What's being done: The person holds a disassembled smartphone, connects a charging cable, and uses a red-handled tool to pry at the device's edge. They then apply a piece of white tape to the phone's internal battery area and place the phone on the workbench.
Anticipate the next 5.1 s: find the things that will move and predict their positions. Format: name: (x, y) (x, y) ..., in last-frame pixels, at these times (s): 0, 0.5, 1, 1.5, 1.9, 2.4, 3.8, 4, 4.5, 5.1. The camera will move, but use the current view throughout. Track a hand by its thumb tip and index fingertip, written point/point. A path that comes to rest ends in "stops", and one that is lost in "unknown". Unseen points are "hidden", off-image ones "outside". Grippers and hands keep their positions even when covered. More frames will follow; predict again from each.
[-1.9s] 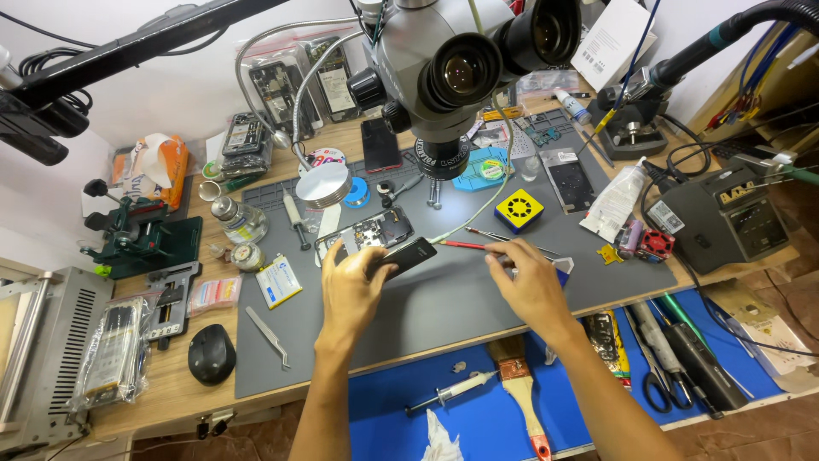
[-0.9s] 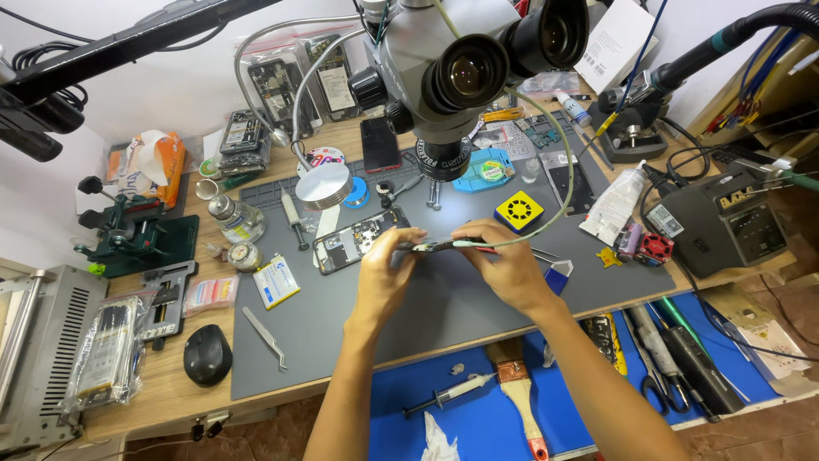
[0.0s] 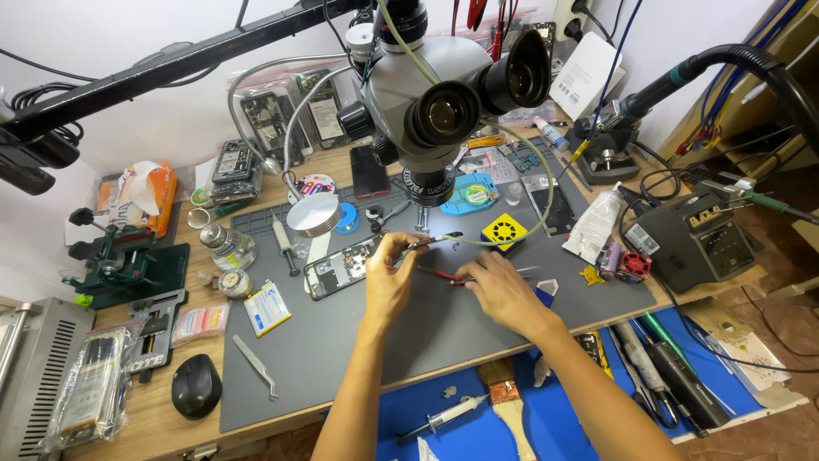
smartphone with exposed battery: (433, 241) (441, 257) (449, 260) (432, 255) (441, 279) (424, 287) (408, 283) (409, 285) (404, 287) (412, 292)
pale green charging cable: (550, 179) (564, 216) (571, 196) (552, 175) (495, 307) (473, 334) (500, 319) (505, 328) (520, 322) (529, 319)
red-handled tool: (444, 275) (439, 297) (456, 326) stops
straight metal tweezers: (525, 269) (505, 286) (484, 306) stops
yellow and black packet: (592, 348) (592, 348) (592, 348) (592, 348) (592, 348) (592, 348) (592, 348) (592, 348) (586, 353) (506, 376)
slim dark metal tool: hidden hidden (579, 405) (579, 405) (579, 405) (579, 405) (579, 405) (579, 405) (579, 405) (532, 395)
left hand: (425, 249)/(418, 245) (420, 263)/(423, 264) (438, 265)/(432, 261) (427, 260)/(416, 255) (407, 282)/(417, 285) (401, 292)/(414, 289) (383, 293)/(393, 294) (384, 296)/(394, 298) (380, 298)/(389, 302) (389, 300)/(398, 306)
right hand: (467, 285)/(462, 278) (466, 308)/(462, 302) (467, 282)/(468, 254) (449, 248)/(447, 241) (456, 286)/(450, 273) (445, 291)/(446, 285) (530, 333)/(527, 329) (506, 379)/(511, 370) (573, 362)/(590, 350) (534, 404)/(536, 387)

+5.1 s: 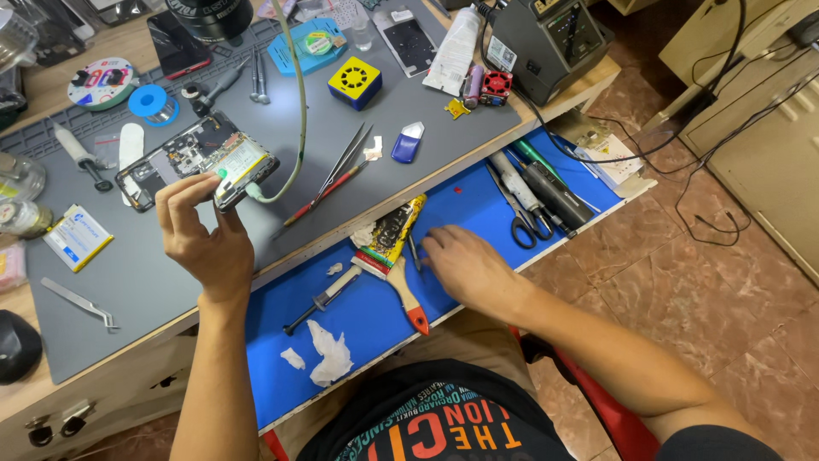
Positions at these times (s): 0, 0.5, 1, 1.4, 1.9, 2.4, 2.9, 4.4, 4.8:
smartphone with exposed battery: (238, 166) (236, 170) (267, 163) (280, 150) (256, 168) (235, 141) (252, 151) (265, 163) (285, 157)
pale green charging cable: (303, 115) (348, 66) (369, 201) (353, 196) (385, 56) outside outside (385, 37) (373, 170)
left hand: (214, 183)/(218, 184) (218, 192)/(218, 188) (237, 192)/(234, 187) (258, 193)/(236, 169) (226, 191)/(224, 179) (208, 160)/(200, 152) (229, 166)/(217, 160) (244, 183)/(231, 172) (198, 198)/(146, 168)
right hand: (425, 262)/(425, 247) (373, 273)/(365, 263) (308, 143)/(303, 163) (322, 137)/(313, 140) (289, 151)/(283, 166) (280, 164)/(275, 124) (266, 152)/(276, 147) (283, 162)/(288, 154) (301, 159)/(293, 148)

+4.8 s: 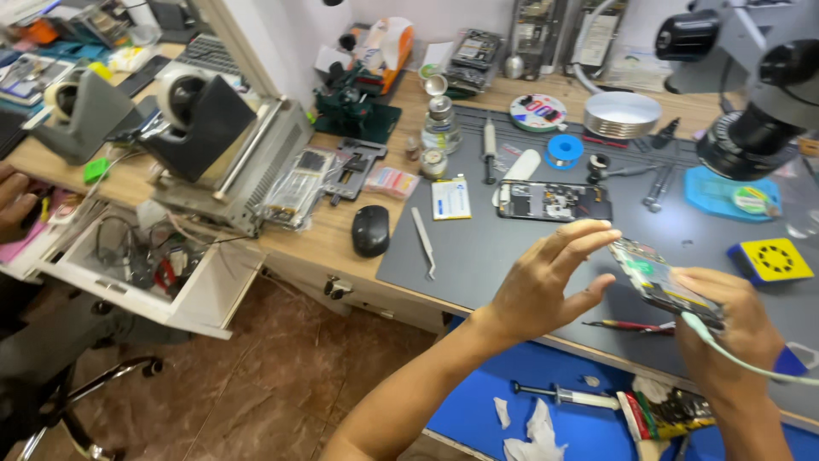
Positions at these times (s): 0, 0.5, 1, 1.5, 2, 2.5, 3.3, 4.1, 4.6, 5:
smartphone with exposed battery: (665, 282) (658, 279) (651, 277) (637, 284) (648, 293) (640, 298) (642, 298) (642, 311) (644, 325) (636, 328)
pale green charging cable: (761, 371) (759, 379) (756, 386) (753, 394) outside outside outside outside outside outside
black tape dispenser: (198, 122) (208, 117) (207, 123) (410, 227) (501, 264) (510, 267) stops
small piece of translucent tape: hidden hidden hidden hidden hidden hidden (500, 320) (532, 348) (654, 291) (636, 306)
left hand: (601, 271)/(606, 234) (192, 145)/(126, 140) (203, 147)/(157, 129) (420, 277)/(377, 256) (522, 311)/(485, 306) (495, 301)/(495, 305) (501, 324)/(501, 342) (529, 342)/(530, 342) (657, 284)/(645, 284) (643, 310)/(629, 304)

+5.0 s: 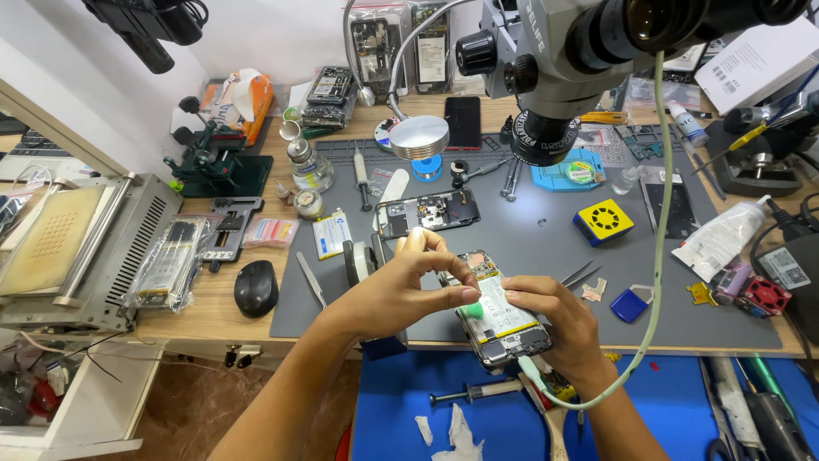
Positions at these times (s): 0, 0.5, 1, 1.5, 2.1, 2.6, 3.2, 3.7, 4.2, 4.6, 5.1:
smartphone with exposed battery: (494, 309) (495, 315) (494, 325) (497, 324) (496, 329) (497, 328) (505, 308) (483, 291) (484, 283) (491, 283) (508, 276)
pale green charging cable: (660, 243) (655, 242) (657, 241) (663, 243) (664, 242) (662, 243) (641, 247) (593, 253) (568, 252) (579, 255) (626, 246)
small piece of translucent tape: (475, 293) (484, 311) (487, 318) (477, 312) (476, 313) (471, 314) hidden hidden hidden hidden hidden
left hand: (476, 296)/(472, 292) (484, 320)/(488, 311) (482, 329)/(497, 308) (474, 321)/(476, 316) (469, 319)/(477, 321) (468, 320)/(469, 320) (497, 301)/(496, 285) (499, 286)/(517, 265) (499, 283)/(521, 264) (514, 284)/(533, 258) (474, 266)/(523, 258)
right hand: (502, 320)/(508, 295) (508, 325)/(516, 304) (505, 332)/(511, 312) (507, 336)/(511, 313) (501, 337)/(511, 315) (502, 340)/(511, 315) (529, 325)/(533, 301) (566, 299)/(571, 251) (533, 250)/(510, 248) (556, 247)/(553, 257) (532, 268)/(531, 286)

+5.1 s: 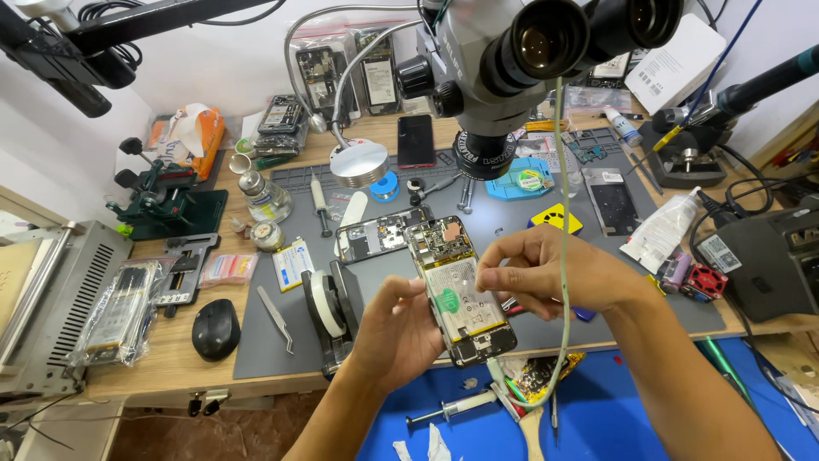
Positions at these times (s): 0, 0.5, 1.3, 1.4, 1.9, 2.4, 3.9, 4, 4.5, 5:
smartphone with exposed battery: (461, 289) (452, 290) (420, 279) (416, 275) (395, 277) (399, 281) (450, 274) (448, 276) (452, 285) (476, 291)
pale green charging cable: (564, 250) (556, 248) (547, 238) (550, 241) (542, 260) (551, 263) (550, 235) (548, 238) (540, 250) (576, 248)
left hand: (425, 283)/(474, 271) (447, 307)/(472, 272) (424, 290)/(447, 251) (427, 277)/(446, 246) (418, 257)/(451, 233) (407, 266)/(440, 240) (447, 246)/(482, 259) (446, 247)/(481, 257) (455, 255)/(487, 262) (462, 252)/(494, 266)
right hand: (481, 280)/(484, 297) (467, 287)/(478, 303) (486, 226)/(510, 234) (484, 251)/(488, 252) (352, 365)/(378, 371) (350, 375)/(360, 379) (478, 288)/(468, 282) (476, 289)/(465, 281) (466, 291)/(464, 252) (518, 305)/(507, 281)

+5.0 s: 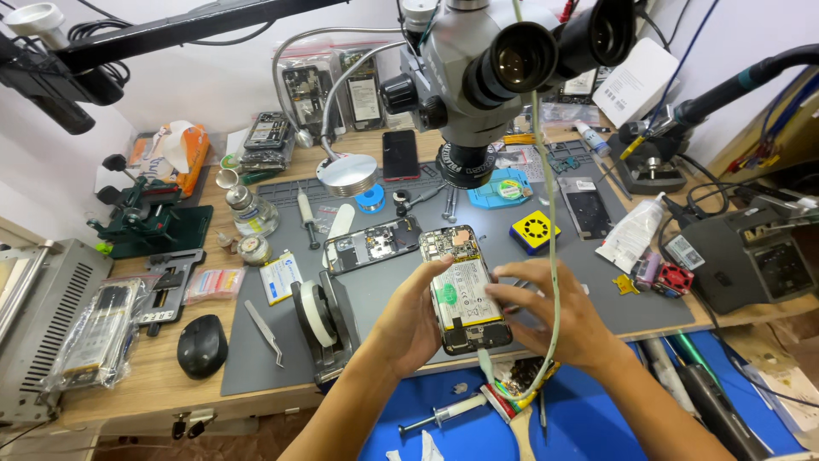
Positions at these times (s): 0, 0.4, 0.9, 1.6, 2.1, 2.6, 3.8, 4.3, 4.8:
smartphone with exposed battery: (463, 289) (473, 288) (486, 247) (478, 235) stops
pale green charging cable: (553, 243) (556, 245) (609, 166) (598, 152) (597, 143) (597, 144) (597, 144) hidden hidden
black tape dispenser: (324, 325) (324, 325) (324, 325) (324, 325) (324, 325) (324, 325) (324, 325) (339, 322) (122, 310)
left hand: (448, 256)/(478, 270) (452, 250)/(482, 267) (427, 266)/(469, 279) (423, 288)/(444, 283) (414, 292)/(429, 285) (397, 333)/(409, 319) unknown
right hand: (503, 305)/(491, 282) (499, 293)/(487, 289) (502, 249)/(504, 246) (492, 227)/(501, 236) (493, 223)/(493, 229) (530, 264)/(527, 257) (375, 438)/(376, 414) (393, 393)/(373, 344) (312, 419)/(281, 373)

